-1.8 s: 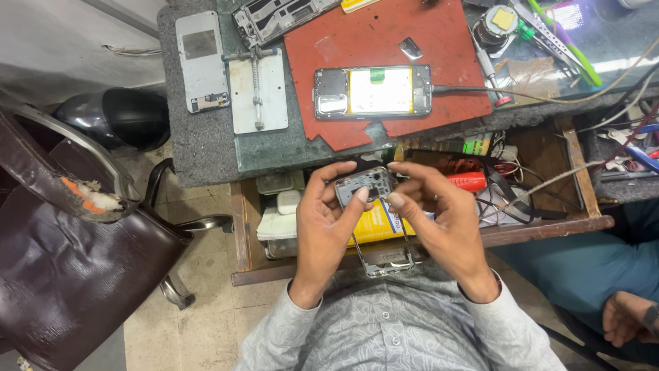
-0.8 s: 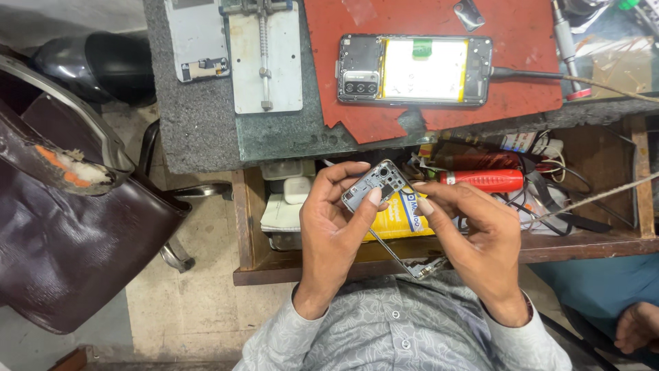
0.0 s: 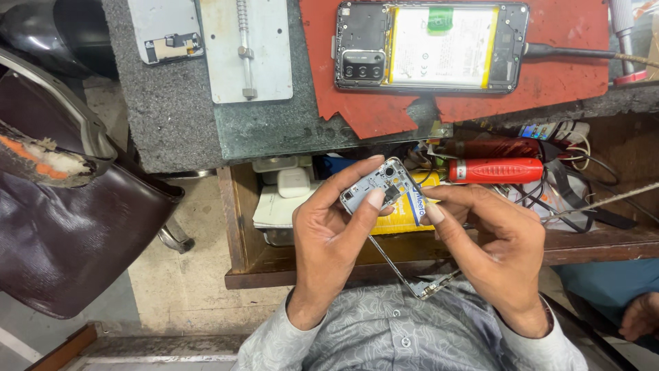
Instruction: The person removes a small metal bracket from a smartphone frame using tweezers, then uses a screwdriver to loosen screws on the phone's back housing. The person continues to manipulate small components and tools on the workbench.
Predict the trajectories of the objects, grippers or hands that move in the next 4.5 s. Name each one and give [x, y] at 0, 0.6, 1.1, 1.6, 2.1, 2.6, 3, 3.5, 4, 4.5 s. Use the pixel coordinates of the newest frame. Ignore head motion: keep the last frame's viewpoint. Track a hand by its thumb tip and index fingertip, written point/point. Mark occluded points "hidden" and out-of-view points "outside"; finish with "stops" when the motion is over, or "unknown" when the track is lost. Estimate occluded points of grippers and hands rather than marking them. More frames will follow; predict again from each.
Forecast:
left hand: [374, 193]/[379, 162] [375, 196]/[384, 166] [375, 198]/[383, 167] [372, 199]/[378, 163] [372, 198]/[374, 162] [371, 198]/[373, 164] [375, 204]/[376, 167] [370, 203]/[375, 168] stops
right hand: [435, 213]/[433, 191] [441, 222]/[439, 196] [442, 222]/[439, 198] [442, 219]/[444, 191] [437, 208]/[442, 184] [415, 198]/[412, 180] [416, 198]/[407, 182] [414, 197]/[409, 186] [412, 196]/[404, 187] [415, 200]/[410, 198]

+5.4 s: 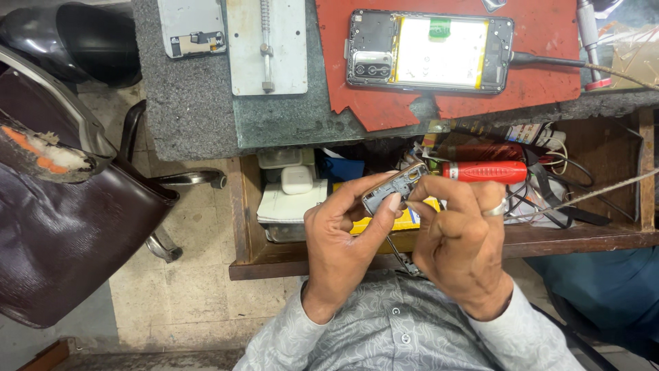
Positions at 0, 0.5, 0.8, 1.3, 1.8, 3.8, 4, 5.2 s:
smartphone mid-frame with grey plate: [399, 191] [395, 185] [390, 199] [383, 204] [386, 203] [410, 180] [412, 181] [432, 201]
left hand: [395, 202]/[391, 174] [382, 193]/[381, 168] [371, 193]/[366, 182] [383, 212]/[380, 162] [385, 211]/[381, 149] [397, 188]/[404, 171] [399, 187]/[407, 172] [420, 202]/[426, 168]
right hand: [420, 194]/[441, 215] [417, 217]/[444, 249] [434, 218]/[462, 200] [443, 256]/[423, 226] [444, 257]/[424, 228] unknown

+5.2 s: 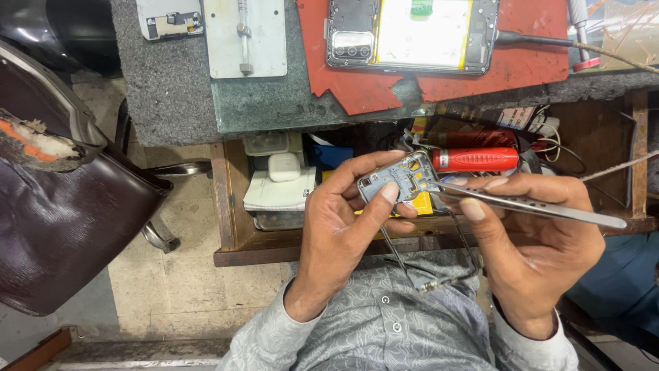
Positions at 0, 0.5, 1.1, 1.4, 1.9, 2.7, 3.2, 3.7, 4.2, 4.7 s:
smartphone mid-frame with grey plate: [405, 189] [407, 192] [414, 196] [413, 195] [409, 193] [450, 232] [450, 233] [418, 199] [420, 200] [422, 207]
perforated metal tweezers: [530, 206] [517, 216] [526, 212] [533, 213] [536, 222] [583, 220] [583, 224] [577, 230] [569, 207] [555, 210]
left hand: [392, 189]/[399, 156] [394, 192]/[397, 160] [402, 198]/[409, 166] [400, 197]/[407, 165] [396, 194]/[402, 161] [430, 266]/[446, 252] [422, 261]/[436, 247] [404, 203]/[402, 155] [407, 199]/[409, 157] [411, 201]/[415, 164]
right hand: [475, 199]/[509, 181] [466, 208]/[495, 192] [470, 208]/[496, 195] [471, 208]/[498, 194] [484, 207]/[515, 197] [598, 222]/[574, 222] [598, 225]/[578, 223] [555, 222]/[575, 212] [521, 204]/[560, 196] [498, 196]/[534, 196]

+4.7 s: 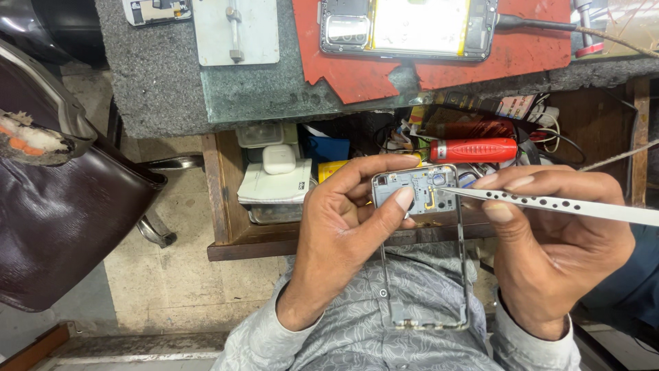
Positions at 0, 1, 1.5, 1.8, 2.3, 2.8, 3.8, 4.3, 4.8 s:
smartphone mid-frame with grey plate: [417, 202] [411, 200] [407, 197] [411, 197] [409, 198] [405, 197] stops
perforated metal tweezers: [551, 204] [526, 205] [512, 190] [506, 187] [518, 197] [504, 210] [500, 189] [505, 196] [495, 204]
small gold metal bracket: [430, 198] [422, 195] [419, 192] [421, 192] [419, 193] [414, 192] [412, 189] stops
left hand: [407, 196]/[411, 159] [398, 189]/[403, 164] [395, 184]/[400, 164] [396, 185]/[401, 166] [401, 183]/[400, 168] [399, 182]/[397, 170] [392, 177]/[394, 167] stops
right hand: [493, 190]/[530, 191] [477, 190]/[507, 190] [469, 185]/[494, 182] [465, 183]/[489, 182] [470, 187]/[499, 177] [460, 190]/[485, 186] [454, 184]/[480, 183] [457, 186]/[481, 184] [451, 187]/[472, 187]

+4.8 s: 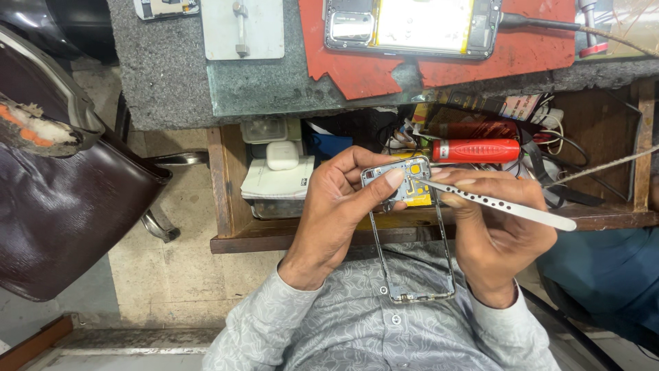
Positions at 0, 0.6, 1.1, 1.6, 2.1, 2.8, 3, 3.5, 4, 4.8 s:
perforated metal tweezers: [496, 204] [497, 187] [497, 183] [505, 195] [500, 194] [496, 186] [497, 186] [504, 192] [499, 188] [495, 185]

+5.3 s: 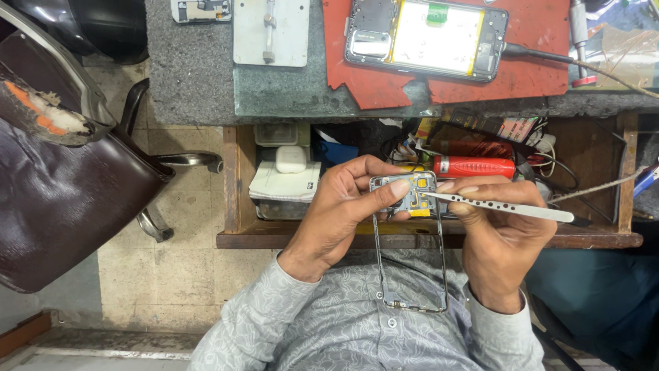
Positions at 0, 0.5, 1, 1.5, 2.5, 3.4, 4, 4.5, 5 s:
smartphone mid-frame with grey plate: [409, 202] [408, 203] [407, 198] [408, 195] [408, 189] [341, 20] [280, 49] [287, 44] [333, 31]
perforated metal tweezers: [495, 205] [491, 204] [496, 195] [502, 191] [524, 230] [629, 17] outside outside outside
small gold metal bracket: [417, 198] [415, 198] hidden hidden hidden hidden outside stops
left hand: [400, 186]/[402, 179] [396, 186]/[401, 180] [398, 181]/[402, 173] [401, 180]/[403, 170] [400, 177]/[402, 168] outside [241, 35]/[258, 9] [246, 39]/[263, 9] [293, 30]/outside
right hand: [453, 200]/[475, 200] [450, 198]/[470, 198] [458, 198]/[473, 196] [465, 190]/[478, 188] [483, 201]/[502, 201] [593, 25]/[610, 23] outside outside [518, 23]/[497, 20]

